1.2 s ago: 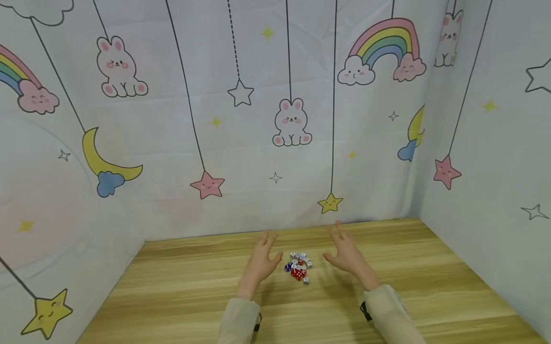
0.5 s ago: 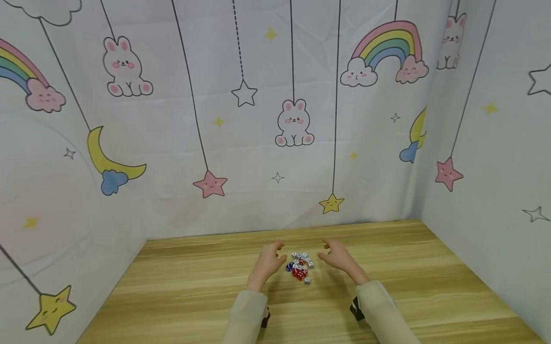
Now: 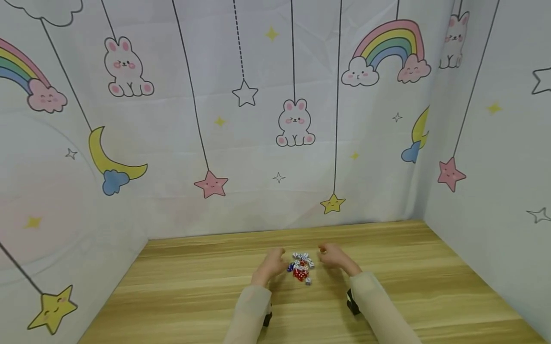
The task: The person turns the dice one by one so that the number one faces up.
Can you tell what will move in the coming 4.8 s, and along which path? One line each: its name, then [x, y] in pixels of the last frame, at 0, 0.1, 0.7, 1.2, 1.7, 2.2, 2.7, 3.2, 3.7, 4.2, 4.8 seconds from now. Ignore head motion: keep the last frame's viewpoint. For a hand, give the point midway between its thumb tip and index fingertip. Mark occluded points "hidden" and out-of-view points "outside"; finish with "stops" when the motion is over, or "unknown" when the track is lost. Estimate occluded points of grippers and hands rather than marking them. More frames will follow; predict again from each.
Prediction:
left hand: [282, 256] [284, 257] [298, 254] [298, 268] [294, 266] [293, 266] [288, 264] [284, 266] stops
right hand: [312, 248] [310, 248] [302, 253] [299, 259] [300, 266] [298, 264] [300, 259] [306, 258] [307, 263] stops

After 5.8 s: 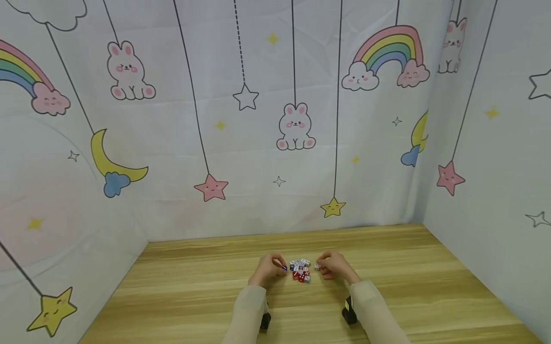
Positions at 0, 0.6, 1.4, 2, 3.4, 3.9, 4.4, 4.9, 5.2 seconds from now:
white die: [317, 266] [316, 267] [317, 265] [316, 264] [318, 264] [328, 261] [331, 260] hidden hidden

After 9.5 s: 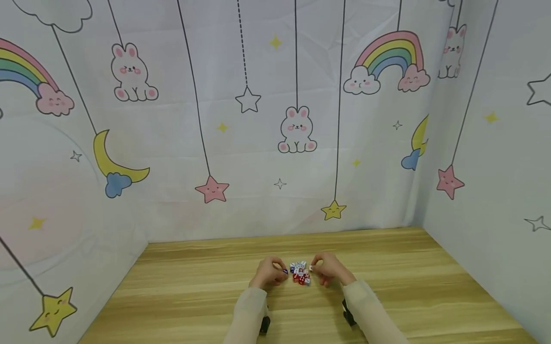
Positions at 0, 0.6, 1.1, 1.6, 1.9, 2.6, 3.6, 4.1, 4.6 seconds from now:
white die: [312, 269] [311, 267] [317, 260] [326, 263] [327, 263] hidden hidden hidden hidden
right hand: [306, 266] [307, 266] [311, 261] [320, 262] [320, 262] [309, 264] [304, 281] [309, 277] [307, 275]

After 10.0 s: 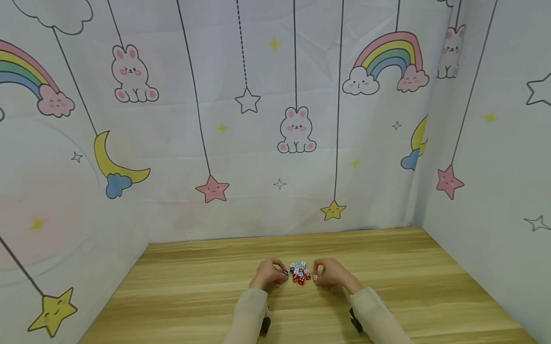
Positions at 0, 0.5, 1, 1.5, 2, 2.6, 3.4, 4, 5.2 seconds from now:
white die: [315, 277] [316, 280] [318, 276] [321, 260] [323, 262] hidden hidden hidden hidden
right hand: [311, 278] [312, 279] [313, 277] [315, 260] [317, 262] [310, 258] [303, 274] stops

